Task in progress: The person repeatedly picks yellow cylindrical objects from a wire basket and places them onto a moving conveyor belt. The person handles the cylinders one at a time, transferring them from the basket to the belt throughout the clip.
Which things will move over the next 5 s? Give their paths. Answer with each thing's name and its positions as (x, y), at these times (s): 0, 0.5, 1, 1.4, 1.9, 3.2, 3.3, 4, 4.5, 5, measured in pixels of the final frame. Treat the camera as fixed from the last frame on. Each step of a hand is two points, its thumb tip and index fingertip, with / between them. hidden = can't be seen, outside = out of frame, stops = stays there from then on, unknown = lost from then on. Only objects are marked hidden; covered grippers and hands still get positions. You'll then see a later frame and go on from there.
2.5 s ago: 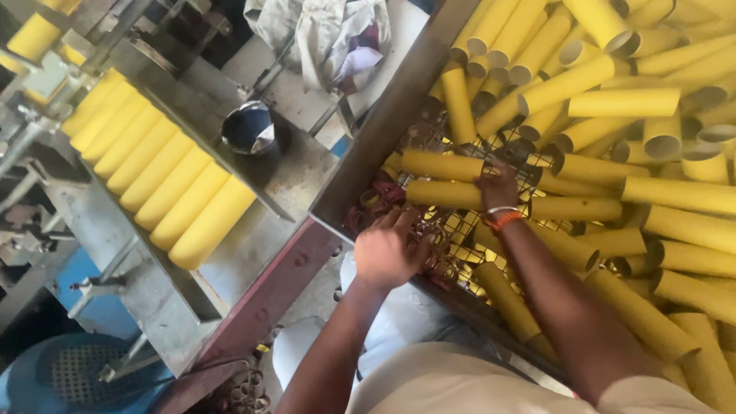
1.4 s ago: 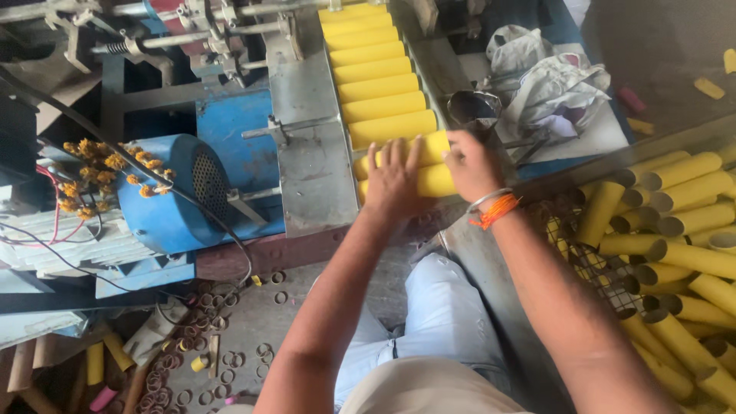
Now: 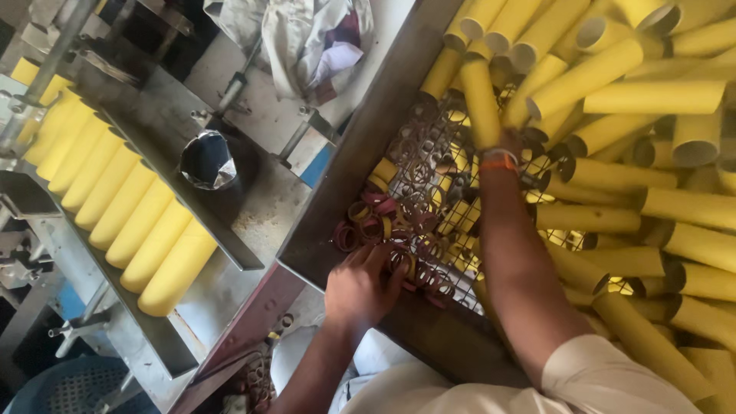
yellow cardboard tube: (481, 103) (487, 189) (296, 224) (180, 280) (166, 301) (124, 274) stops
yellow cardboard tube: hidden (494, 219) (308, 300) (206, 311) (192, 330) (144, 296) stops
yellow cardboard tube: hidden hidden hidden hidden hidden (394, 203) (363, 225) (187, 320) (178, 307) (119, 304)
yellow cardboard tube: hidden hidden hidden hidden hidden (395, 234) (360, 264) outside (202, 335) (141, 328)
left hand: (403, 265)/(392, 248) (391, 270)/(382, 249) (263, 381)/(252, 375) (219, 335)/(128, 323) (267, 309)/(216, 271) (388, 322)/(368, 285) (368, 349)/(343, 308) outside (243, 336)/(173, 293) (387, 328)/(371, 285)
right hand: (481, 130)/(489, 127) (528, 180)/(530, 172) (341, 229)/(331, 201) (190, 268)/(168, 257) (409, 247)/(402, 233) (455, 185)/(433, 175) (431, 203)/(411, 189) (223, 294)/(214, 268) (311, 240)/(298, 234) (475, 212)/(496, 203)

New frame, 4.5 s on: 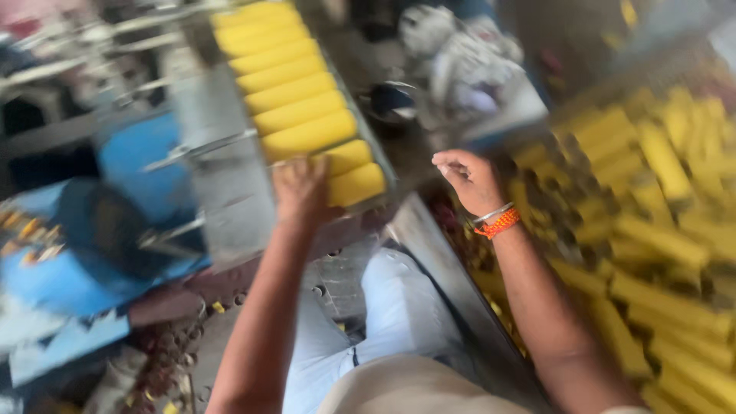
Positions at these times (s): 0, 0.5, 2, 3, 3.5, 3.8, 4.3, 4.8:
yellow cardboard tube: (325, 162) (301, 128) stops
yellow cardboard tube: (338, 190) (312, 153) stops
yellow cardboard tube: hidden hidden hidden (571, 246) (371, 177) (317, 164) (317, 112) (317, 112)
yellow cardboard tube: hidden hidden hidden (578, 322) (496, 224) (476, 214) (385, 182) (319, 153)
left hand: (346, 218)/(321, 152) (490, 248)/(488, 214) (498, 249)/(472, 247) (509, 256)/(509, 197) (410, 196)/(396, 143) (348, 168)/(337, 133) (404, 199)/(400, 156) (383, 179)/(383, 142)
right hand: (443, 171)/(438, 161) (513, 239)/(525, 244) (525, 304)/(519, 288) (575, 265)/(572, 239) (551, 193)/(567, 144) (531, 183)/(550, 147) (470, 183)/(482, 156) (501, 260)/(508, 248)

